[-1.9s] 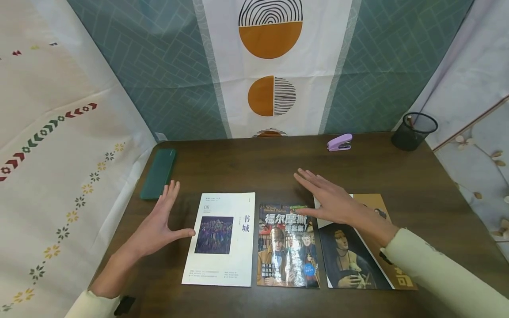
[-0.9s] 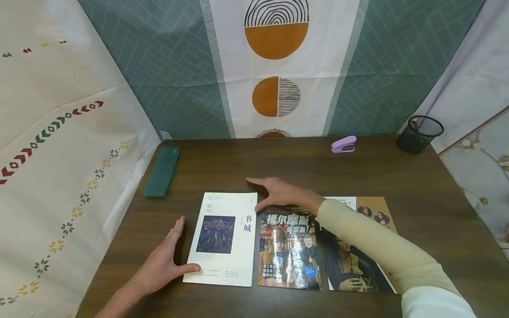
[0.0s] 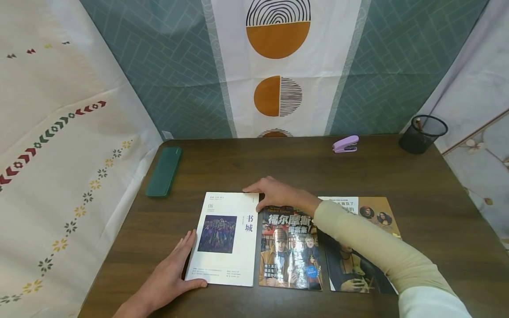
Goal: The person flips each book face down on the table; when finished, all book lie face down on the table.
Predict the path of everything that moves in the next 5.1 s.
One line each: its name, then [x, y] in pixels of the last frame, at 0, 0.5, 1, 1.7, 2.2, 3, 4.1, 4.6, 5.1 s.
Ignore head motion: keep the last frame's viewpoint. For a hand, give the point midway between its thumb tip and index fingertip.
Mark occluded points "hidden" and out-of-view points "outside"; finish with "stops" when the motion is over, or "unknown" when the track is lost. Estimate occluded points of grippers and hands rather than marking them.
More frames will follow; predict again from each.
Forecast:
white magazine with pale green back cover: [226, 237] [226, 236] [226, 234] [223, 229] [218, 216] [210, 185] [229, 201] [234, 217] [234, 221]
left hand: [200, 256] [198, 256] [195, 256] [188, 250] [176, 237] [161, 210] [182, 244] [196, 259] [202, 264]
right hand: [246, 201] [247, 201] [247, 202] [250, 200] [253, 196] [257, 174] [258, 165] [256, 176] [251, 180]

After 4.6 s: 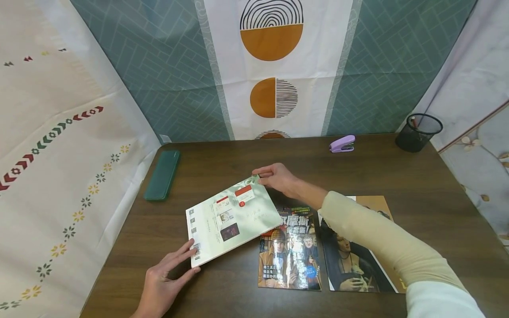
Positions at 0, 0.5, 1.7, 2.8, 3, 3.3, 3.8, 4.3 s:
left hand: [194, 261] [200, 266] [191, 234] [194, 233] [194, 233] [192, 232] [192, 235] [194, 239]
right hand: [253, 177] [248, 181] [250, 179] [265, 219] [265, 218] [264, 213] [264, 207] [262, 204]

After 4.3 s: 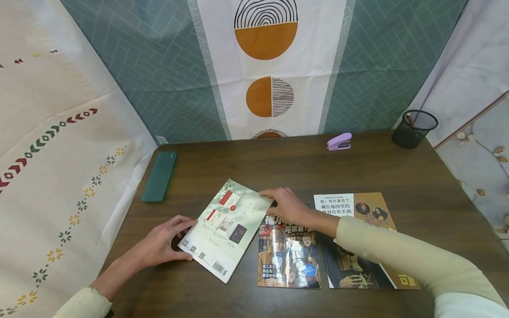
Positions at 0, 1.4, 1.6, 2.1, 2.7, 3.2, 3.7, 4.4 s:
left hand: [192, 240] [193, 256] [193, 257] [192, 258] [189, 259] [198, 225] [243, 226] [263, 256]
right hand: [259, 203] [248, 196] [247, 196] [246, 196] [243, 197] [256, 189] [278, 200] [300, 212]

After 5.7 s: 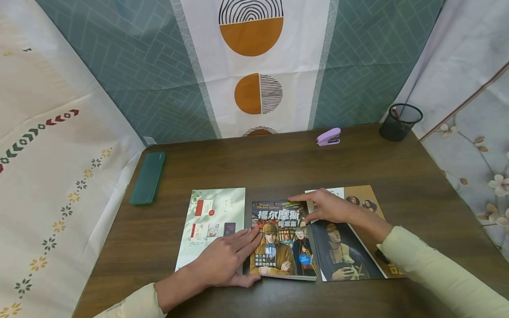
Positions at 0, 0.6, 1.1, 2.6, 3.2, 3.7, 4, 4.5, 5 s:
Sherlock Holmes comic book with black back cover: [281, 239] [278, 224] [275, 218] [268, 192] [268, 198] [267, 205] [268, 209] [270, 214] [271, 216]
left hand: [260, 257] [249, 235] [244, 227] [224, 201] [225, 215] [231, 235] [237, 243] [246, 251] [250, 253]
right hand: [294, 210] [296, 209] [297, 205] [310, 191] [305, 176] [292, 171] [286, 171] [280, 173] [277, 175]

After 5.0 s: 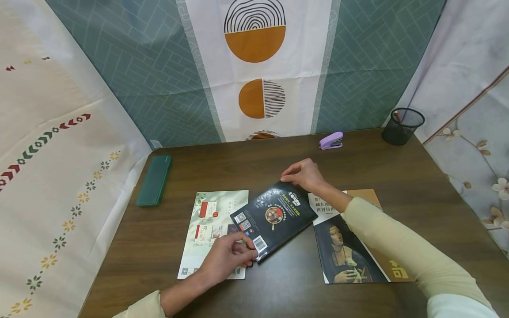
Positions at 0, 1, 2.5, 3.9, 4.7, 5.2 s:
Sherlock Holmes comic book with black back cover: [274, 217] [274, 219] [275, 221] [276, 227] [279, 233] [280, 234]
left hand: [253, 254] [254, 252] [244, 224] [249, 241] [254, 254] [256, 256]
right hand: [280, 178] [277, 175] [305, 211] [303, 204] [299, 203] [296, 205]

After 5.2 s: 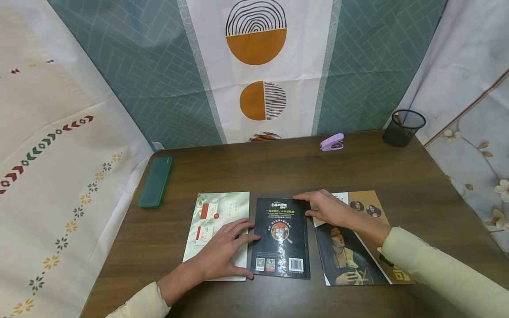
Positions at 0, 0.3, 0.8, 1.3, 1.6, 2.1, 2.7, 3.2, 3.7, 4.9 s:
left hand: [257, 258] [258, 261] [259, 260] [256, 255] [257, 255] [256, 255] [256, 247] [265, 214] [304, 220] [331, 265]
right hand: [297, 206] [296, 206] [296, 207] [296, 207] [297, 207] [298, 206] [300, 201] [325, 187] [350, 192] [366, 199]

